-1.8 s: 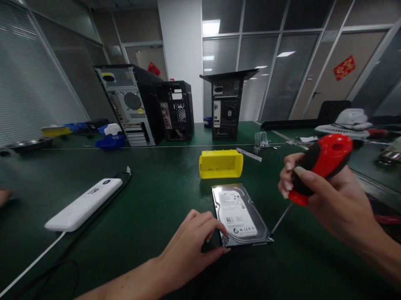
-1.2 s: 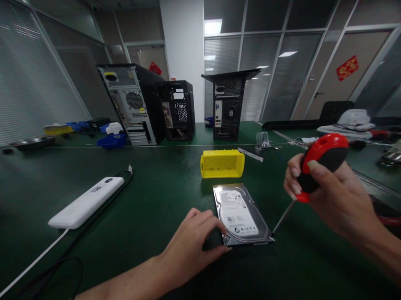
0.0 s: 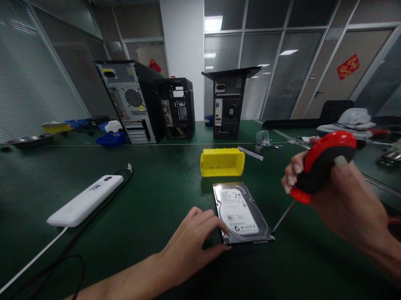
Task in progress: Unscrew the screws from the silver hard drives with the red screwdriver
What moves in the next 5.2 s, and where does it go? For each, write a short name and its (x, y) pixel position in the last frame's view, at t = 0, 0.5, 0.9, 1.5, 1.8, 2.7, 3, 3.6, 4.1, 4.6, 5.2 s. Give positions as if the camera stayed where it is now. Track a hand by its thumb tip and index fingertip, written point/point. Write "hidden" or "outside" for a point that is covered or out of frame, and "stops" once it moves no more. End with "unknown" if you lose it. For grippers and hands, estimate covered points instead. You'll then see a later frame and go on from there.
left hand: (222, 249)/(228, 235) (223, 249)/(228, 235) (223, 249)/(227, 235) (223, 249)/(228, 234) (223, 249)/(228, 234) (224, 248)/(225, 233) (224, 248)/(220, 236) (225, 247)/(210, 250) (225, 249)/(207, 254) (224, 250)/(206, 254) (224, 250)/(206, 257)
right hand: (330, 159)/(311, 151) (342, 148)/(309, 139) (340, 153)/(322, 154) (337, 151)/(307, 138) (322, 155)/(309, 159) (332, 152)/(316, 173) (336, 151)/(308, 162) (297, 172)/(294, 164) (305, 165)/(289, 158) (312, 160)/(287, 154) (306, 167)/(284, 156)

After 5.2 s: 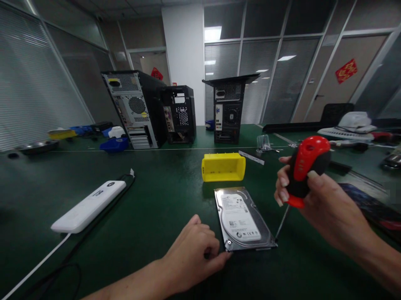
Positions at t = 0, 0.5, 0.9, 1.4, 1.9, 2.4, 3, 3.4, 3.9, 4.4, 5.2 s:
red and black screwdriver: (301, 187) (306, 187) (309, 186) (305, 197) (319, 191) (321, 190) (319, 191) (319, 191) (310, 188) (304, 187) (294, 185)
left hand: (227, 257)/(208, 264) (223, 257)/(208, 268) (221, 255)/(207, 265) (221, 259)/(206, 268) (221, 260)/(206, 269) (224, 265)/(206, 272) (229, 270)/(208, 273) (227, 264)/(208, 270) (226, 261)/(208, 270) stops
right hand: (304, 172)/(283, 162) (298, 175)/(296, 175) (302, 171)/(294, 175) (310, 172)/(292, 167) (335, 165)/(313, 159) (337, 164)/(313, 158) (331, 165)/(311, 160) (331, 165)/(314, 163) (321, 168)/(301, 157) (304, 174)/(289, 163) (287, 183)/(282, 169)

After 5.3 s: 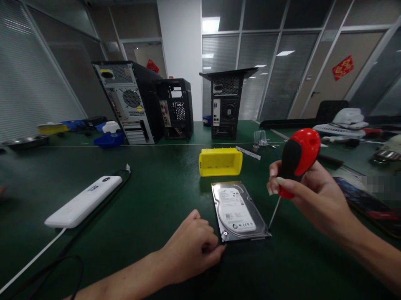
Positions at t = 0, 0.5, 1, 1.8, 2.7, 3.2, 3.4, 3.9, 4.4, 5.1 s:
red and black screwdriver: (291, 178) (289, 177) (292, 177) (294, 178) (298, 179) (295, 179) (302, 180) (298, 180) (289, 178) (285, 178)
right hand: (279, 179)/(279, 161) (282, 177)/(275, 163) (307, 162)/(276, 159) (300, 163)/(279, 159) (299, 168)/(282, 163) (288, 173)/(283, 170) (291, 173)/(283, 166) (284, 178)/(279, 174) (282, 176)/(273, 163) (280, 178)/(271, 164)

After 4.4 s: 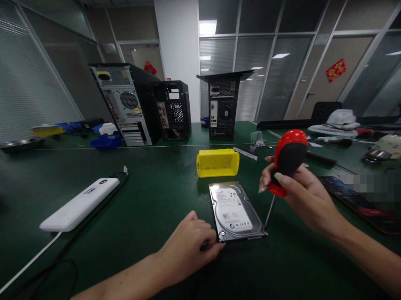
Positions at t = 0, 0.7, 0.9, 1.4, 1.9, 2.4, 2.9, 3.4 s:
red and black screwdriver: (282, 178) (278, 177) (288, 178) (280, 178) (282, 179) (289, 178) (309, 160) (275, 187)
left hand: (219, 245)/(206, 253) (220, 245)/(207, 253) (220, 246)/(207, 254) (220, 246)/(207, 253) (220, 246)/(207, 253) (220, 246)/(207, 253) (222, 246)/(207, 253) (222, 249)/(207, 244)
right hand: (276, 175)/(267, 163) (274, 178)/(265, 164) (270, 182)/(267, 172) (269, 180)/(264, 169) (279, 177)/(262, 166) (270, 177)/(273, 171) (308, 141)/(293, 143) (264, 183)/(269, 177)

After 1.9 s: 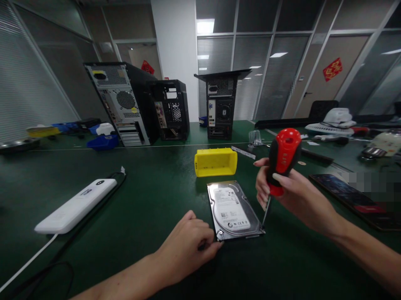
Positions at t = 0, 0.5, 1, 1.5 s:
red and black screwdriver: (278, 178) (285, 177) (305, 159) (272, 186)
left hand: (218, 245)/(205, 253) (218, 245)/(205, 253) (220, 246)/(205, 253) (220, 248)/(205, 244)
right hand: (275, 176)/(259, 165) (266, 176)/(270, 170) (304, 140)/(289, 142) (261, 182)/(267, 176)

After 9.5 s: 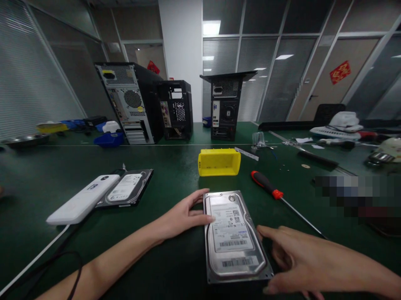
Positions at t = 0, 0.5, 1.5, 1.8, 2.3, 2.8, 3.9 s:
right hand: (273, 293)/(260, 254) (247, 200)/(252, 208) (236, 194)/(234, 198) (235, 194)/(238, 197) (237, 196)/(237, 199) (234, 195)/(238, 196) (248, 201)/(240, 202)

